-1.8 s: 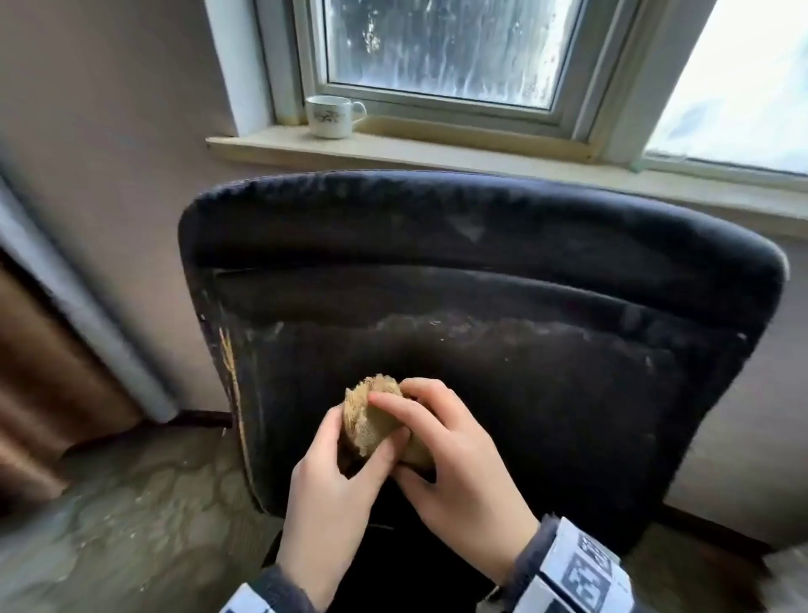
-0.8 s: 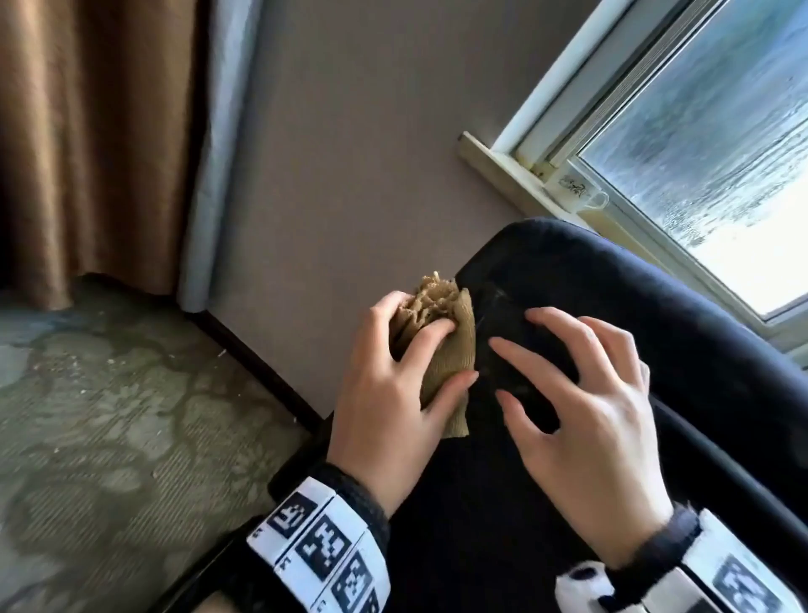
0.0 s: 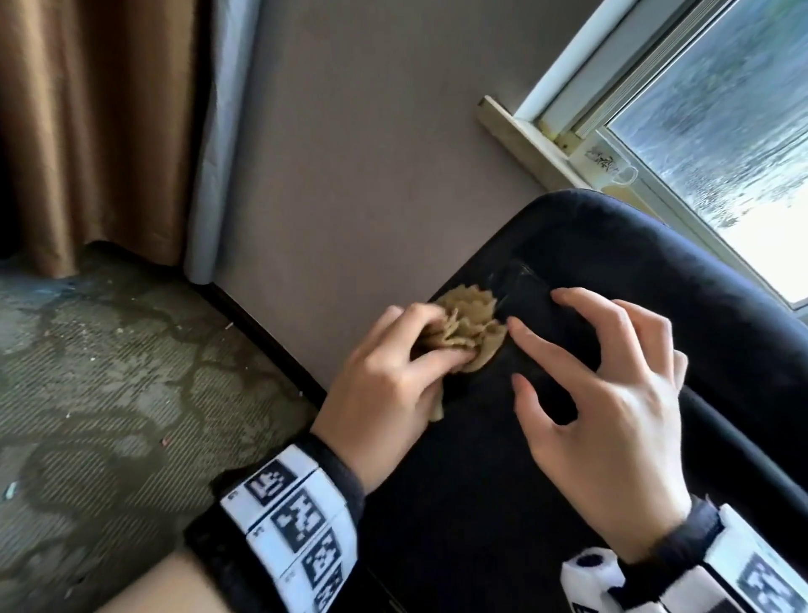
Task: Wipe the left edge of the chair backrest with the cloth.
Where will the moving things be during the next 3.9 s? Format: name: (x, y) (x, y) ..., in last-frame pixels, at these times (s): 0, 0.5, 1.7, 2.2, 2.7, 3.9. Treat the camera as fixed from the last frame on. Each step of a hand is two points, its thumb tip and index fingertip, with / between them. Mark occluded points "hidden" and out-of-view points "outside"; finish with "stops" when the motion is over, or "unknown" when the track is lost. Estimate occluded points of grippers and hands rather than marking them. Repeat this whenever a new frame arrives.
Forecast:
tan cleaning cloth: (463, 335) (464, 335) (369, 384) (310, 441) (347, 434) (355, 437)
left hand: (438, 363)/(456, 350) (449, 357)/(463, 340) (364, 406)/(375, 378) (314, 454)/(319, 429) (333, 448)/(348, 435) (350, 461)/(361, 438)
right hand: (521, 377)/(512, 332) (520, 376)/(512, 331) (465, 447)/(428, 376) (469, 440)/(432, 374) (475, 436)/(439, 373) (443, 435)/(415, 389)

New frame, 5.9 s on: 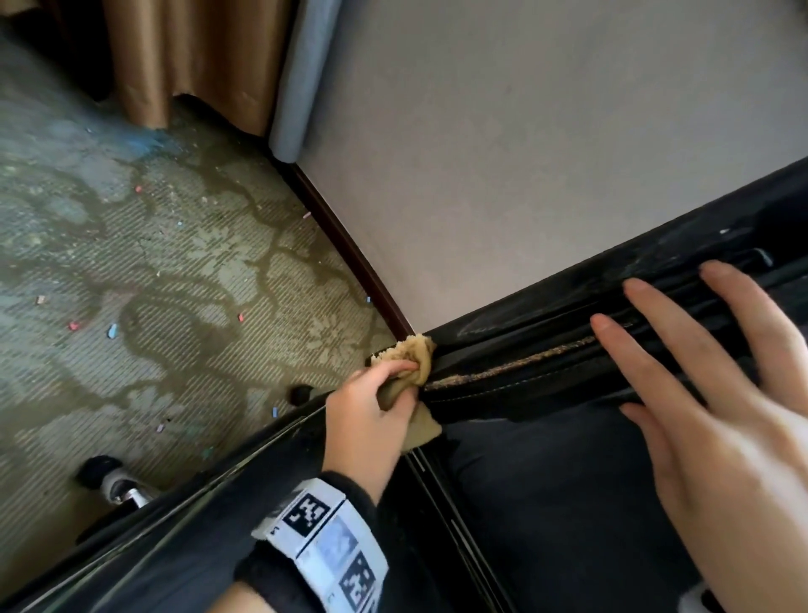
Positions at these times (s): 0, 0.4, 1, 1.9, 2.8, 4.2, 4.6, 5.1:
tan cleaning cloth: (409, 383) (520, 359) (528, 311) (600, 294) (435, 377) (406, 404) (447, 361) (538, 341)
left hand: (414, 387)/(422, 362) (500, 376)/(527, 352) (520, 327)/(544, 318) (579, 297)/(615, 292) (434, 386)/(440, 382) (399, 391)/(404, 375) (440, 369)/(456, 344) (496, 359)/(537, 347)

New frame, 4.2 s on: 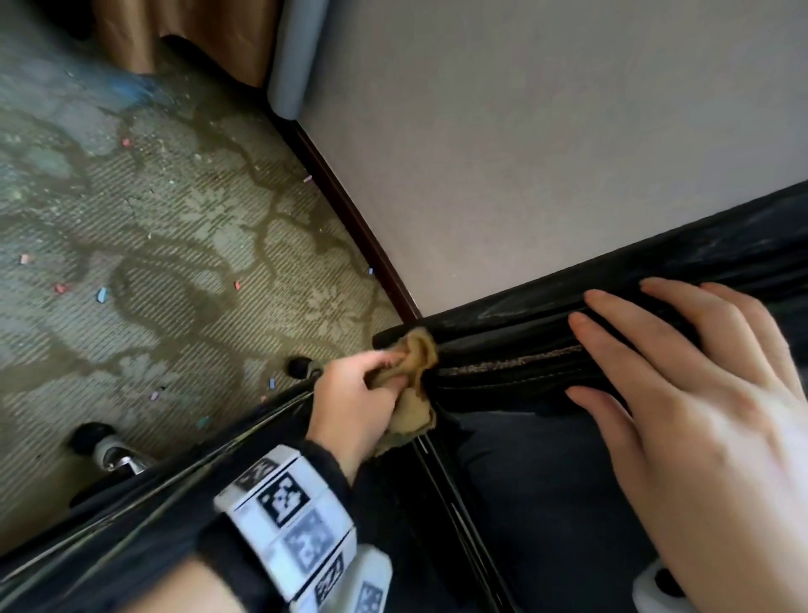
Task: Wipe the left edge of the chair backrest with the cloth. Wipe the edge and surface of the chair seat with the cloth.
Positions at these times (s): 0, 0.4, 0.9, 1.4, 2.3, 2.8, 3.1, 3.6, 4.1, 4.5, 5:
tan cleaning cloth: (409, 386) (458, 343) (568, 326) (530, 332) (335, 380) (339, 373) (319, 381) (295, 404) (327, 396) (234, 427) (285, 389)
left hand: (402, 371)/(408, 354) (450, 351)/(470, 324) (517, 344)/(567, 333) (496, 342)/(530, 328) (329, 378)/(344, 336) (262, 434)/(288, 380) (249, 463)/(239, 403) (246, 464)/(236, 406) (247, 462)/(239, 405) (193, 528)/(197, 431) (166, 547)/(173, 443)
right hand: (590, 377)/(600, 320) (590, 376)/(601, 320) (632, 382)/(676, 297) (635, 385)/(670, 299) (347, 481)/(361, 432) (347, 404)/(341, 368) (327, 416)/(318, 393) (312, 442)/(296, 416) (336, 419)/(329, 394) (255, 461)/(239, 440) (289, 426)/(279, 406)

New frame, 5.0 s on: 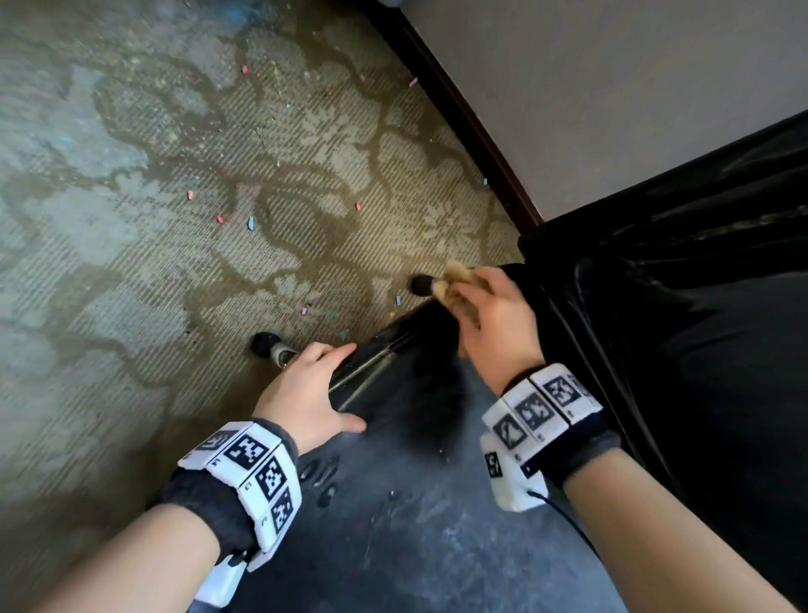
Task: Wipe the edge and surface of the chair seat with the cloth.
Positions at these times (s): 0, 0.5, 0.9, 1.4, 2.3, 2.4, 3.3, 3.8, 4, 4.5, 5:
tan cleaning cloth: (453, 286) (406, 318) (371, 338) (345, 350) (348, 385) (352, 382) (268, 463) (181, 480) (200, 516) (172, 529) (251, 459)
black leather swivel chair: (606, 398) (606, 398) (606, 398) (606, 398) (606, 398) (606, 398) (606, 398) (606, 398) (606, 398) (606, 398) (564, 413)
left hand: (370, 420)/(356, 337) (320, 472)/(318, 357) (303, 486)/(310, 362) (302, 491)/(279, 354) (357, 393)/(349, 343) (361, 393)/(358, 346) (245, 501)/(280, 455) (153, 518)/(197, 468) (174, 562)/(216, 525) (139, 577)/(183, 529) (219, 488)/(268, 457)
right hand: (462, 321)/(447, 304) (417, 342)/(402, 325) (389, 375)/(366, 352) (352, 402)/(341, 378) (369, 353)/(369, 324) (379, 349)/(376, 324) (347, 409)/(344, 358) (346, 408)/(344, 357) (346, 407)/(346, 358) (347, 406)/(345, 356) (389, 367)/(379, 339)

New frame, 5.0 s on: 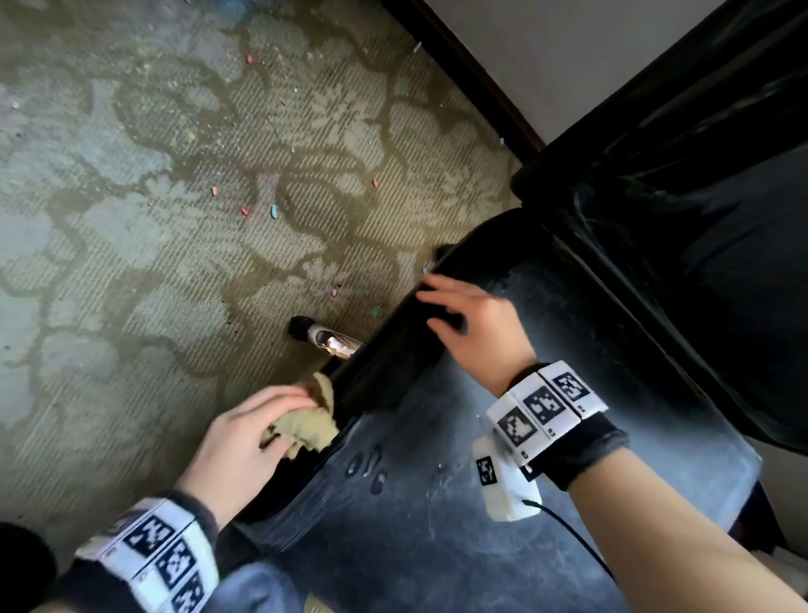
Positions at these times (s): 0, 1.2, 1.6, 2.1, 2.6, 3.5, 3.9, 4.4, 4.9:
tan cleaning cloth: (307, 420) (352, 382) (290, 470) (286, 488) (408, 327) (530, 246) (571, 276) (563, 266) (595, 296)
left hand: (281, 449)/(323, 416) (323, 400)/(370, 370) (255, 501)/(314, 451) (246, 533)/(306, 482) (378, 352)/(420, 310) (528, 341)/(507, 238) (512, 349)/(528, 237) (521, 347)/(541, 237) (515, 349)/(535, 234)
right hand: (428, 321)/(416, 296) (506, 311)/(483, 271) (479, 309)/(489, 272) (486, 309)/(490, 271) (518, 294)/(509, 271) (538, 257)/(534, 237) (588, 283)/(576, 269) (581, 275)/(566, 259) (611, 305)/(598, 291)

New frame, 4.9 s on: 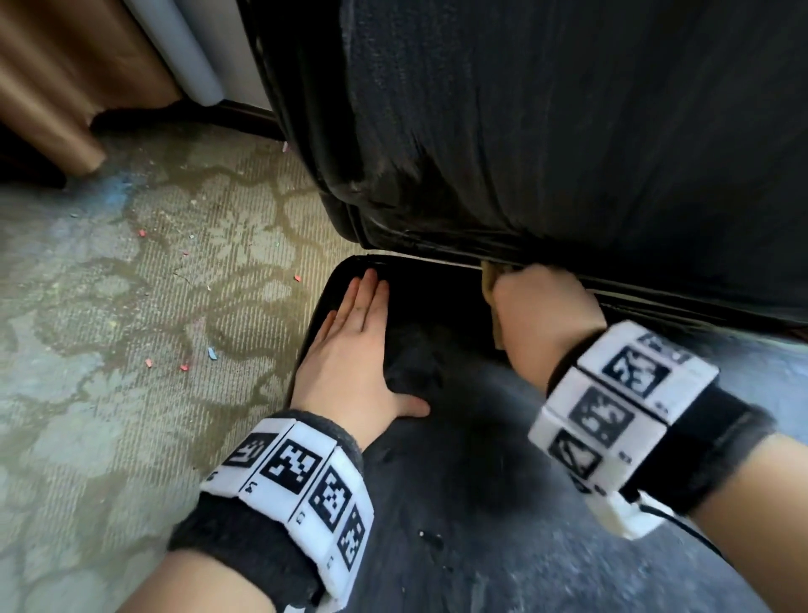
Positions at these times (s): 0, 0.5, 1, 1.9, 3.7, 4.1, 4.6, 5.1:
tan cleaning cloth: (495, 293) (455, 265) (435, 262) (617, 313) outside (661, 324) (695, 328) outside
left hand: (435, 402)/(388, 264) (431, 401)/(387, 264) (432, 399)/(388, 265) (483, 394)/(458, 270) (531, 422)/(521, 302) (668, 422)/(636, 312) (672, 452)/(634, 314) (676, 446)/(638, 313)
right hand: (513, 296)/(499, 285) (433, 300)/(445, 311) (451, 302)/(460, 309) (640, 321)/(600, 295) outside (681, 317)/(652, 295) (712, 358)/(665, 347) outside

